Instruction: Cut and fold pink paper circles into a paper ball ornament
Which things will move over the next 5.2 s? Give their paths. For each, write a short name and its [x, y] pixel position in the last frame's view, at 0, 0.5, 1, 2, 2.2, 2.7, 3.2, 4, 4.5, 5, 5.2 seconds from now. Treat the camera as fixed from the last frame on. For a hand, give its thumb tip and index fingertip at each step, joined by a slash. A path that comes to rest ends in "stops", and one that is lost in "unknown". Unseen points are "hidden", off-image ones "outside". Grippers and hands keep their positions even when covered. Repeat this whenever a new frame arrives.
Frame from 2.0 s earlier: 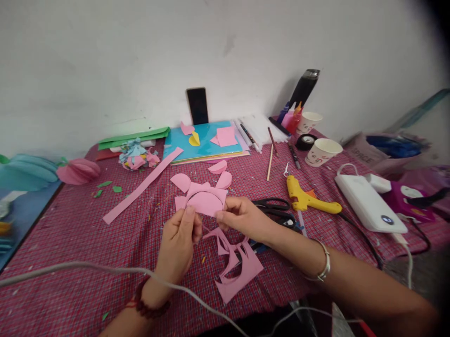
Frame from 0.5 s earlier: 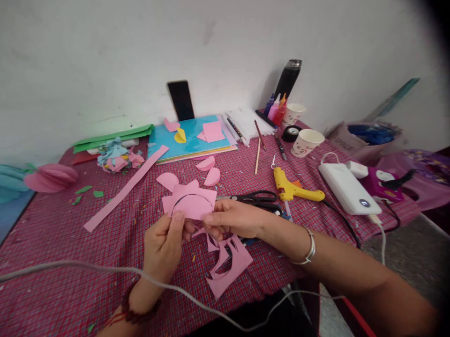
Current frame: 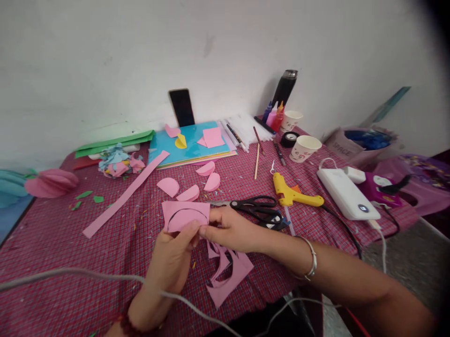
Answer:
folded pink paper piece: [188, 218] [145, 235] [134, 271] [170, 270] [171, 263] [172, 260] [175, 264] [176, 260] [170, 261] [165, 264] [166, 261]
black-handled scissors: [243, 205] [243, 210] [256, 254] outside [255, 334] outside [251, 315] [253, 321] [249, 336] [252, 330] [253, 328]
left hand: [203, 221]/[198, 223] [162, 231]/[151, 234] [160, 261]/[146, 273] [195, 260]/[188, 265] [192, 255]/[190, 258] [195, 252]/[188, 256] [199, 256]/[186, 258] [205, 258]/[191, 262] [199, 261]/[182, 259] [192, 269]/[180, 255] [193, 266]/[180, 253]
right hand: [192, 234]/[202, 241] [263, 213]/[251, 201] [288, 296]/[236, 216] outside/[221, 281] outside/[221, 283] outside/[223, 292] outside/[226, 269] outside/[225, 274] outside/[224, 297] outside/[230, 290] outside/[233, 290]

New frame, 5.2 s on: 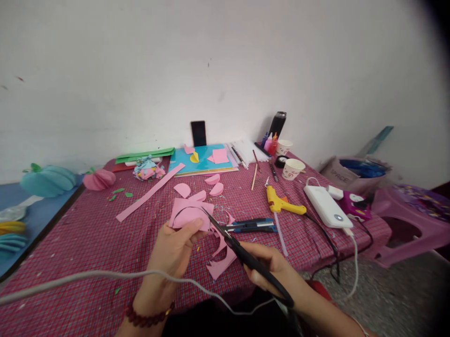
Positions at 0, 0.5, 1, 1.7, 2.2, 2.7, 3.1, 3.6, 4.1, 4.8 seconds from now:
folded pink paper piece: [191, 215] [191, 215] [198, 220] [202, 223] [202, 225] [203, 229] [204, 233] [215, 244] [221, 249] [222, 252]
black-handled scissors: [236, 248] [238, 248] [240, 248] [243, 250] [248, 252] [251, 253] [258, 256] [255, 257] [251, 259] [256, 259]
left hand: [205, 219]/[198, 215] [206, 219]/[201, 216] [210, 227]/[206, 226] [215, 231]/[210, 231] [214, 235]/[207, 238] [213, 242]/[208, 244] [215, 245]/[213, 245] [225, 257]/[227, 255] [227, 266]/[227, 265] [231, 266]/[229, 268]
right hand: [244, 278]/[227, 250] [246, 276]/[231, 251] [247, 275]/[229, 248] [254, 277]/[232, 248] [264, 279]/[240, 255] [282, 285]/[247, 260] [289, 281]/[254, 264] [278, 277]/[247, 264] [270, 284]/[241, 260] [273, 281]/[244, 256]

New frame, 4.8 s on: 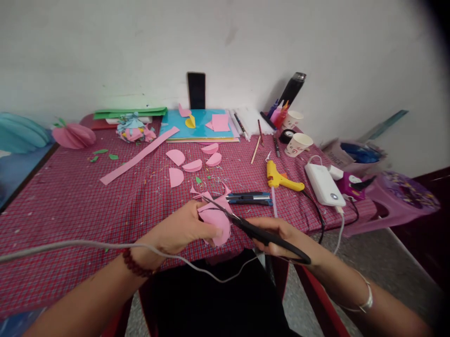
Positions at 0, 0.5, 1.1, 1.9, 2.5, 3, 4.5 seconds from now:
folded pink paper piece: [217, 222] [216, 224] [214, 229] [212, 235] [211, 238] [212, 237] [174, 175]
black-handled scissors: [252, 230] [253, 230] [256, 232] [258, 234] [259, 234] [260, 234] [244, 173]
left hand: [226, 236]/[224, 238] [219, 236]/[218, 241] [215, 245]/[218, 248] [209, 247]/[217, 245] [204, 247]/[210, 247] [204, 245]/[205, 241] [183, 177]/[184, 174]
right hand: [269, 252]/[239, 226] [270, 253]/[242, 227] [274, 258]/[244, 229] [273, 260]/[245, 233] [273, 255]/[246, 232] [272, 256]/[246, 233] [243, 185]/[237, 163]

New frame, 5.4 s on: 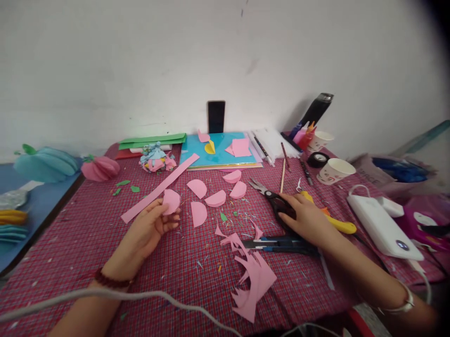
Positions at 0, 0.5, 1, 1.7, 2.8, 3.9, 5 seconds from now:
folded pink paper piece: [171, 201] [175, 205] [171, 202] [205, 229] [225, 234] [231, 238] [179, 203]
pink paper semicircle: hidden hidden hidden hidden hidden [231, 228] [221, 144]
left hand: [174, 207]/[172, 203] [177, 207]/[174, 199] [175, 209]/[169, 189] [208, 233]/[203, 217] [224, 240]/[222, 222] [228, 231]/[230, 242] [179, 199]/[177, 204]
right hand: [281, 210]/[277, 194] [277, 211]/[270, 198] [241, 204]/[232, 198] [241, 219]/[229, 223] [239, 226]/[238, 228] [236, 225]/[232, 224] [227, 142]/[227, 136]

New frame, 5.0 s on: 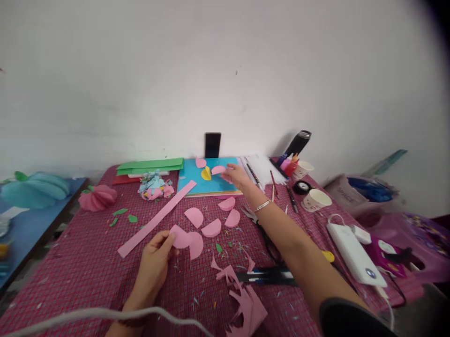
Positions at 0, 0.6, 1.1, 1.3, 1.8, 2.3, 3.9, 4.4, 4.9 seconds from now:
folded pink paper piece: [179, 237] [192, 246] [195, 237] [198, 240] stops
blue and black utility knife: [271, 276] [271, 276] [271, 276] [271, 276] [272, 283] [321, 303] [340, 283] [330, 280] [332, 282]
pink paper scrap with cutouts: [245, 304] [245, 304] [245, 304] [245, 304] [247, 311] [261, 303] [278, 285] hidden hidden
pink paper semicircle: [212, 228] [210, 231] [221, 218] [222, 232] stops
left hand: [180, 233]/[177, 237] [197, 239]/[196, 244] [194, 240]/[197, 219] [201, 240]/[200, 222] outside/[240, 274] [255, 316]/[263, 289] [272, 269]/[279, 274] unknown
right hand: [224, 172]/[223, 165] [214, 229]/[206, 225] [222, 217]/[221, 218] [227, 227]/[224, 217] [275, 284]/[263, 273] [318, 305]/[304, 291] [340, 288]/[330, 272] [326, 284]/[318, 270] [333, 283]/[322, 269]

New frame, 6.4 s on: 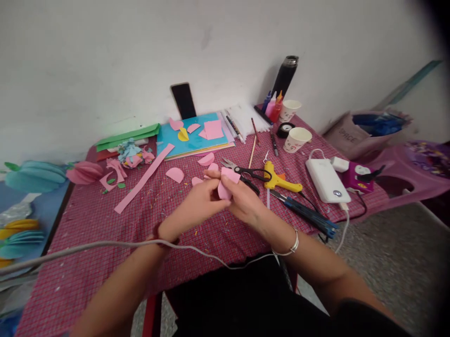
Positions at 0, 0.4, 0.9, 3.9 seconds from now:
folded pink paper piece: [230, 175] [237, 210] [241, 218] [199, 221]
pink paper semicircle: [224, 191] [201, 181] [202, 180] [193, 181]
left hand: [221, 195]/[224, 193] [199, 200]/[205, 198] [207, 193]/[208, 195] [106, 217]/[115, 215]
right hand: [224, 176]/[210, 173] [235, 211]/[228, 214] [236, 217]/[230, 222] [189, 224]/[186, 228]

